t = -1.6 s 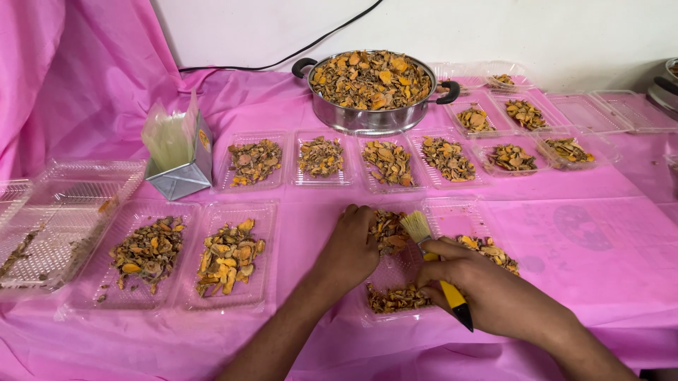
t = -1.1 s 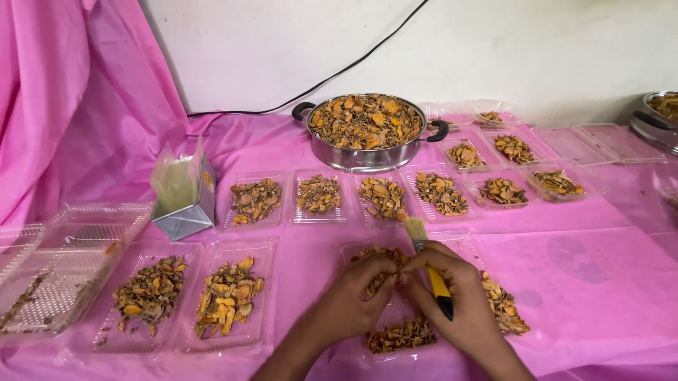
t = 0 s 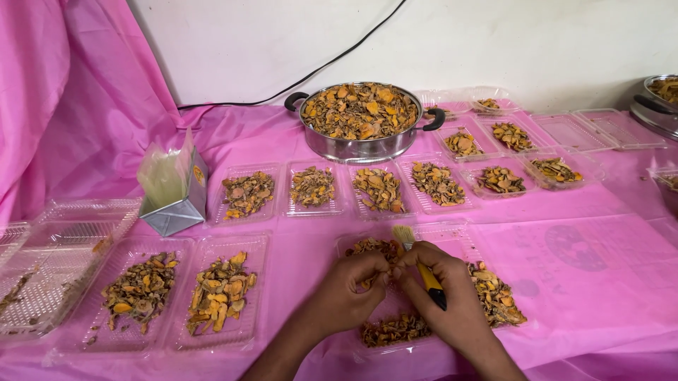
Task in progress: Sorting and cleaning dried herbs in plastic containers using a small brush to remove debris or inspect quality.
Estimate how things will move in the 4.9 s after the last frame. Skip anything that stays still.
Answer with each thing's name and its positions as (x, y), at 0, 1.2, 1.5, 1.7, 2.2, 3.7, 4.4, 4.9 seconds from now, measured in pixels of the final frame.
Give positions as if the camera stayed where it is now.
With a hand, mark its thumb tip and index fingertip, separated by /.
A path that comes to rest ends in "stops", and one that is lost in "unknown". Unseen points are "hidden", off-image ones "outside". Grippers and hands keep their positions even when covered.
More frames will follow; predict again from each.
small paintbrush with yellow and black handle: (422, 268) (419, 263) (417, 261) (434, 278) (413, 307) (414, 264) (420, 317) (488, 289)
left hand: (385, 279)/(385, 287) (388, 271)/(392, 271) (385, 271)/(391, 277) (376, 269)/(379, 271) (376, 268)/(380, 267) (382, 275)/(386, 272) (371, 260)/(372, 257) (355, 252)/(358, 254)
right hand: (403, 271)/(395, 275) (397, 266)/(393, 273) (396, 264)/(397, 273) (421, 283)/(426, 256) (417, 320)/(405, 299) (398, 269)/(393, 259) (410, 312)/(402, 302) (474, 283)/(462, 268)

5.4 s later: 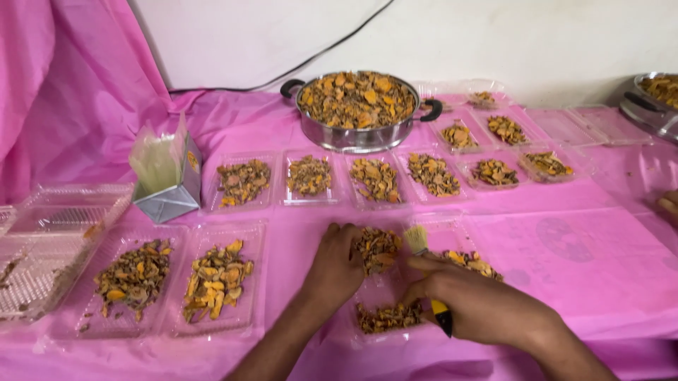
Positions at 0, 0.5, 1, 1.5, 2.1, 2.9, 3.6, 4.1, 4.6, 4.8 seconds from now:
small paintbrush with yellow and black handle: (430, 280) (424, 277) (428, 275) (437, 277) (430, 282) (435, 253) (434, 269) (432, 275) (450, 289) (425, 282)
left hand: (350, 260)/(363, 249) (354, 264)/(362, 247) (355, 255)/(361, 250) (360, 267)/(365, 254) (363, 266)/(370, 254) (393, 275)/(394, 280) (392, 279)/(394, 285) (395, 279)/(393, 287) (392, 274)/(383, 284) (391, 273)/(386, 281)
right hand: (435, 315)/(403, 317) (455, 305)/(405, 299) (446, 310)/(423, 314) (462, 310)/(414, 313) (463, 318)/(421, 321) (404, 287)/(399, 265) (401, 292)/(400, 269) (399, 293)/(394, 269) (434, 285)/(425, 264) (397, 282)/(397, 272)

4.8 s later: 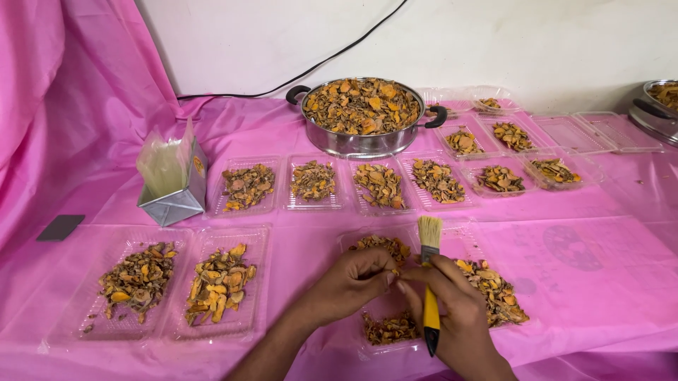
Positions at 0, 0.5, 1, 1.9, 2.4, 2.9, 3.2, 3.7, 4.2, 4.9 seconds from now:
small paintbrush with yellow and black handle: (430, 285) (432, 279) (432, 275) (435, 316) (453, 301) (424, 274) (425, 273) (447, 299) (443, 308) (475, 287)
small dried orange-brown herb slice: (395, 274) (398, 275) (399, 282) (387, 267) (381, 258) (394, 266) (396, 267) (382, 261) hidden hidden
left hand: (395, 274)/(390, 283) (396, 274)/(393, 285) (397, 286)/(391, 292) (382, 268)/(380, 268) (372, 269)/(367, 271) (386, 264)/(384, 273) (393, 270)/(390, 278) (375, 270)/(375, 270) (368, 257)/(370, 259) (376, 285)/(373, 292)
right hand: (401, 283)/(402, 273) (405, 280)/(402, 274) (405, 287)/(403, 282) (435, 317)/(411, 304) (438, 297)/(421, 295) (401, 274)/(394, 265) (407, 271)/(397, 269) (428, 296)/(426, 268) (426, 292)/(415, 282) (470, 308)/(416, 280)

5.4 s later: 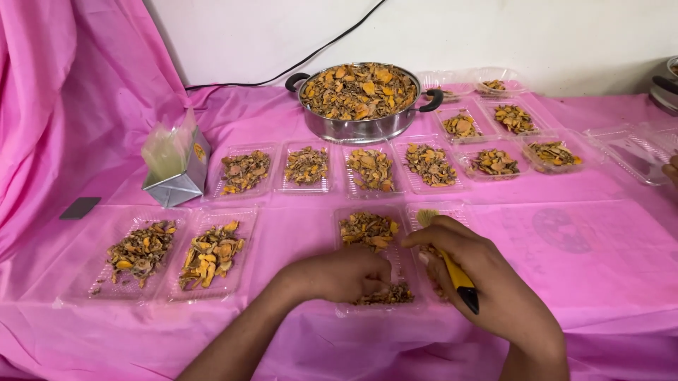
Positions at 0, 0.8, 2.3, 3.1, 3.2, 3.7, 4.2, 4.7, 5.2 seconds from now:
small paintbrush with yellow and black handle: (448, 262) (420, 240) (393, 248) (394, 241) (394, 241) (412, 231) (406, 239) (402, 237) (401, 243)
left hand: (384, 288)/(373, 293) (370, 239)/(372, 239) (363, 246)/(374, 231) (362, 235)/(365, 239) (363, 238)/(364, 241) (362, 229)/(359, 233) (369, 242)/(374, 229) (372, 232)/(377, 235) (361, 226)/(360, 234)
right hand: (425, 253)/(401, 249) (394, 233)/(388, 242) (368, 248)/(360, 243) (369, 238)/(362, 231) (368, 238)/(362, 231) (390, 222)/(377, 214) (376, 233)/(374, 240) (380, 230)/(370, 227) (381, 230)/(376, 208)

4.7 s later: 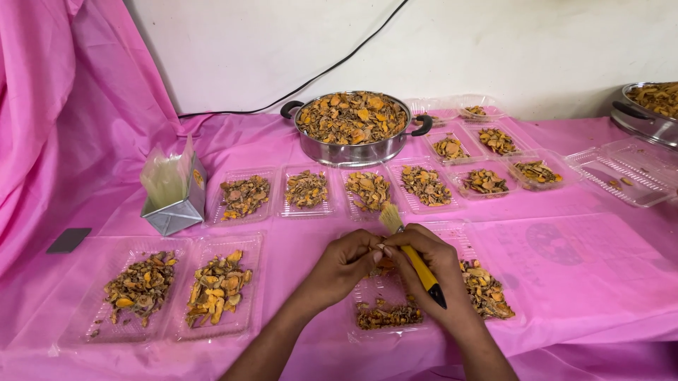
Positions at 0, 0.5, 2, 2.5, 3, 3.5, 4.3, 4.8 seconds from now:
small paintbrush with yellow and black handle: (413, 256) (414, 262) (409, 282) (416, 268) (410, 263) (421, 264) (432, 287) (444, 277)
left hand: (380, 253)/(385, 256) (369, 247)/(369, 255) (363, 232)/(366, 239) (377, 250)/(379, 257) (380, 256)/(378, 266) (376, 264)/(371, 269) (368, 247)/(358, 259) (363, 246)/(366, 250)
right hand: (391, 250)/(381, 247) (393, 250)/(387, 229) (389, 267)/(389, 253) (397, 261)/(384, 247) (392, 255)/(384, 246) (403, 252)/(400, 234) (412, 281)/(405, 271) (419, 272)/(411, 263)

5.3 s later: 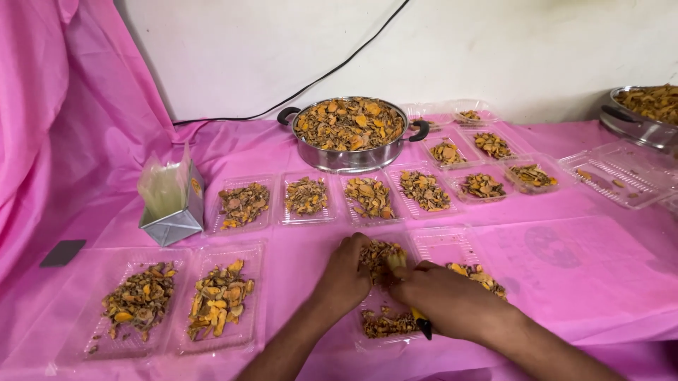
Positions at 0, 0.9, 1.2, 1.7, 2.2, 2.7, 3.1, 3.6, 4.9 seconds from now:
small paintbrush with yellow and black handle: (410, 295) (431, 271) (423, 260) (434, 290) (421, 302) (413, 303) (409, 274) (412, 273) (420, 276)
left hand: (360, 272)/(373, 247) (383, 265)/(387, 268) (390, 262)/(395, 265) (376, 258)/(377, 265) (375, 255)/(378, 264) (377, 256)/(374, 268) (382, 264)/(385, 273) (383, 264)/(387, 270) (378, 283)/(372, 282)
right hand: (437, 302)/(401, 298) (404, 279)/(401, 279) (397, 260)/(389, 254) (412, 277)/(418, 256) (405, 291)/(402, 280) (403, 294)/(399, 292) (394, 271)/(384, 255) (395, 266)/(387, 260) (393, 273)/(391, 262)

